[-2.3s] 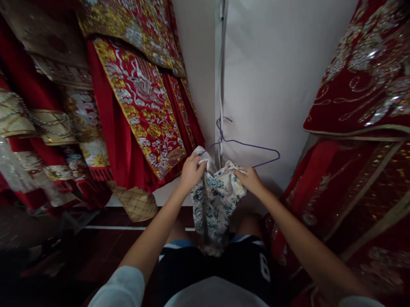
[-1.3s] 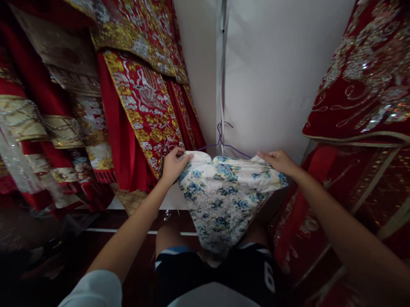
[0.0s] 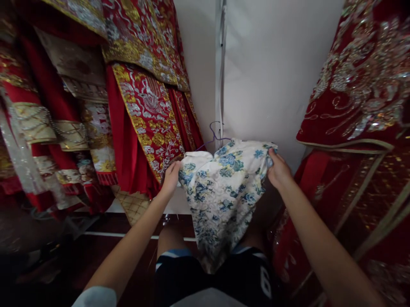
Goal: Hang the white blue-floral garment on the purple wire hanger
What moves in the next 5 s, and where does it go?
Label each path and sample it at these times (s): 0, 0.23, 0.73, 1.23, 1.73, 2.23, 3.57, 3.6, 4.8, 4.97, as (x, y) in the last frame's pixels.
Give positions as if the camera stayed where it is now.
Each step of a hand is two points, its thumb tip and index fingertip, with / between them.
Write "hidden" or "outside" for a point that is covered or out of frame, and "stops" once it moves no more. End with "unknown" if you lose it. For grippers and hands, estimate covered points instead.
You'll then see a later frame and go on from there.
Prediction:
white blue-floral garment: (221, 192) (217, 197) (217, 200) (216, 204) (216, 200) (216, 199) (216, 193) (217, 193) (218, 202) (225, 210)
purple wire hanger: (219, 145) (196, 159) (208, 159) (218, 160) (209, 161) (216, 158) stops
left hand: (179, 163)/(183, 166) (188, 175)/(186, 181) unknown
right hand: (268, 146)/(264, 149) (246, 165)/(240, 170) (228, 192)/(222, 187) (268, 175)/(265, 176) (258, 169)/(256, 170) (242, 208)/(242, 212) (227, 161)/(228, 167) (226, 158)/(227, 164) (233, 198)/(232, 203) (247, 199)/(244, 203)

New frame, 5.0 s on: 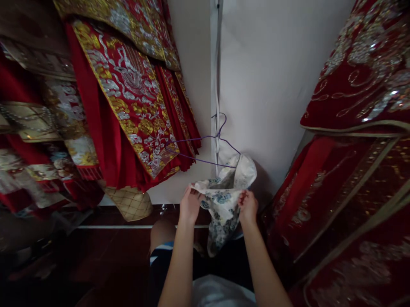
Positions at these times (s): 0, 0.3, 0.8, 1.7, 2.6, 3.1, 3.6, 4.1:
white blue-floral garment: (223, 200) (220, 219) (235, 221) (209, 203) (215, 203) (226, 187) (222, 191) (225, 174)
purple wire hanger: (213, 148) (213, 148) (213, 148) (213, 148) (224, 151) (222, 140) (223, 140) (235, 121)
left hand: (192, 183)/(195, 189) (219, 188)/(223, 191) (212, 235)/(206, 230) (177, 173)/(175, 183) (203, 148)/(204, 147) (185, 149)/(186, 149) (181, 163)/(181, 158) (181, 143)/(171, 128)
right hand: (246, 189)/(242, 193) (225, 188)/(217, 199) (246, 194)/(248, 194) (225, 163)/(220, 164) (249, 168)/(251, 155) (264, 154)/(259, 157) (277, 154)/(256, 157) (288, 142)/(280, 142)

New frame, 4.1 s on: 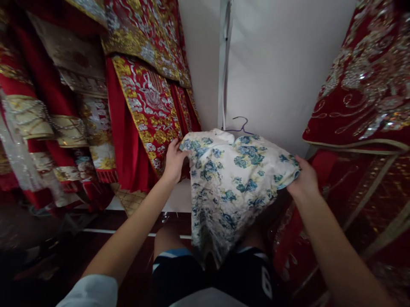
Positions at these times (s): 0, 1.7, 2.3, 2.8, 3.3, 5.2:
white blue-floral garment: (231, 183) (215, 205) (215, 203) (218, 196) (220, 193) (230, 227)
purple wire hanger: (240, 135) (224, 161) stops
left hand: (190, 153)/(181, 139) (187, 225)/(204, 223) (202, 240)/(202, 237) (221, 234)/(222, 233) (227, 238)/(229, 244) (231, 204)/(234, 208)
right hand: (292, 155)/(283, 155) (228, 223)/(230, 231) (232, 221)/(234, 232) (219, 230)/(217, 240) (225, 162)/(222, 168) (231, 200)/(222, 198)

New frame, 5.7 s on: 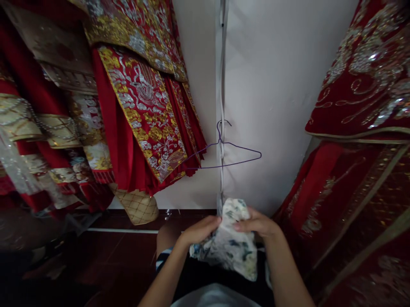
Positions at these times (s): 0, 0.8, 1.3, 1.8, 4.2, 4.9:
white blue-floral garment: (229, 240) (215, 201) (224, 206) (227, 196) hidden (181, 241)
purple wire hanger: (221, 155) (221, 155) (231, 156) (224, 149) hidden (189, 199)
left hand: (223, 221)/(225, 231) (185, 191)/(186, 197) (204, 162)/(201, 158) (197, 159)/(198, 158) unknown
right hand: (236, 227)/(229, 217) (233, 166)/(236, 174) (237, 176)/(237, 177) (253, 164)/(254, 162) (227, 234)/(211, 212) (257, 189)/(254, 195)

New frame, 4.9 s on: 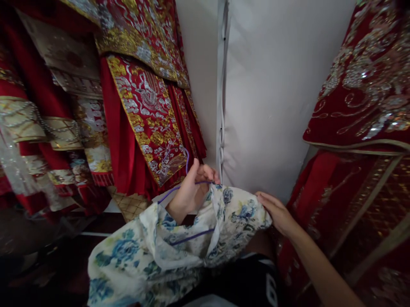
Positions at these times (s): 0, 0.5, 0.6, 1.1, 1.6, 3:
white blue-floral garment: (179, 247) (227, 210) (230, 200) (225, 207) (218, 203) (218, 197)
purple wire hanger: (189, 205) (242, 160) (244, 154) (224, 161) stops
right hand: (256, 196)/(253, 202) (293, 184)/(290, 187) (288, 175)/(284, 179) (283, 189)/(283, 187) (226, 217)/(234, 228) (226, 213)/(227, 222)

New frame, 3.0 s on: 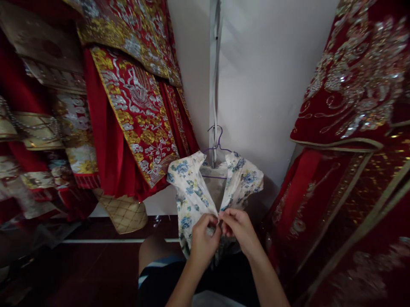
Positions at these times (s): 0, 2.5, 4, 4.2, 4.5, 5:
white blue-floral garment: (211, 196) (219, 236) (205, 227) (206, 218) (213, 212) (214, 215)
purple wire hanger: (218, 159) (218, 159) (218, 159) (218, 159) (224, 162) (229, 161)
left hand: (218, 225)/(219, 229) (221, 205)/(222, 209) (174, 217)/(171, 225) (173, 210)/(175, 212) (182, 176)/(185, 184) (199, 160)/(202, 155)
right hand: (219, 211)/(220, 221) (221, 205)/(214, 215) (218, 173)/(219, 181) (226, 175)/(235, 183) (235, 175)/(246, 183) (233, 187)/(234, 178)

